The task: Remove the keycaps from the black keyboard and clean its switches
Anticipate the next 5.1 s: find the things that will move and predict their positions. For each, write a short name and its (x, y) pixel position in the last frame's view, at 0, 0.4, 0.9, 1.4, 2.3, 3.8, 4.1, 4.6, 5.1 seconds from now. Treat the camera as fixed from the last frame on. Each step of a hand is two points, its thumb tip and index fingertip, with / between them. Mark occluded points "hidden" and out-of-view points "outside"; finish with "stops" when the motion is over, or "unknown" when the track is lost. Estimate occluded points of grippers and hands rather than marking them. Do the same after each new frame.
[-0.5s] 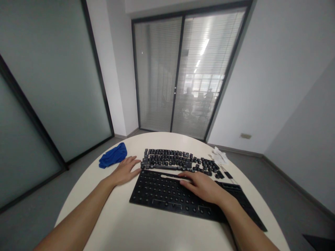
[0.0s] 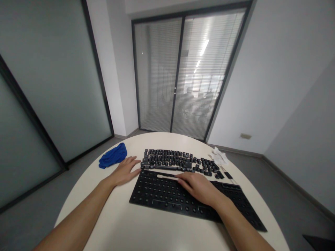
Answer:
white cotton swab: (173, 178) (176, 171) (174, 173) (172, 175) (172, 181) (171, 186) (171, 187) (169, 192) (167, 191)
right hand: (179, 181)/(174, 179) (184, 178)/(175, 173) (186, 182)/(171, 174) (185, 183)/(170, 176) (184, 187)/(169, 182) (184, 190)/(169, 187) (184, 191)/(169, 189) (182, 195)/(166, 192) (181, 194)/(164, 192)

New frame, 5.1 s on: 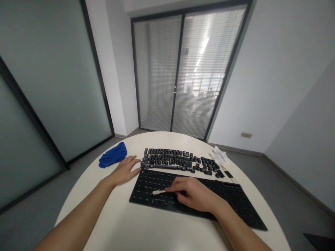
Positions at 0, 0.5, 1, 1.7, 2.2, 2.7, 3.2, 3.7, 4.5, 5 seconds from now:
white cotton swab: (166, 191) (162, 194) (172, 191) (175, 192) (177, 194) (178, 192) (179, 184) (177, 179) (178, 177) (180, 181)
right hand: (180, 194)/(163, 192) (175, 197)/(160, 197) (183, 192)/(172, 193) (186, 194)/(175, 195) (188, 195)/(176, 196) (190, 193)/(178, 194) (189, 187)/(179, 187) (187, 184)/(176, 182) (185, 180)/(177, 180) (190, 185)/(182, 183)

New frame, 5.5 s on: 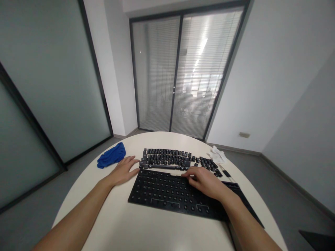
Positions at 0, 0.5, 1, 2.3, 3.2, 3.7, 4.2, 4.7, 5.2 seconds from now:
white cotton swab: (182, 176) (184, 178) (184, 176) (189, 177) (183, 187) (180, 188) (180, 192) (173, 192) (180, 186)
black keyboard without keycaps: (193, 196) (193, 196) (193, 196) (193, 196) (193, 196) (193, 196) (193, 196) (183, 193) (182, 194)
right hand: (191, 179)/(183, 178) (192, 181)/(184, 179) (194, 180)/(186, 178) (198, 180)/(191, 179) (193, 188)/(184, 189) (191, 190)/(182, 191) (193, 194)/(181, 194) (184, 193)/(174, 194) (189, 187)/(180, 188)

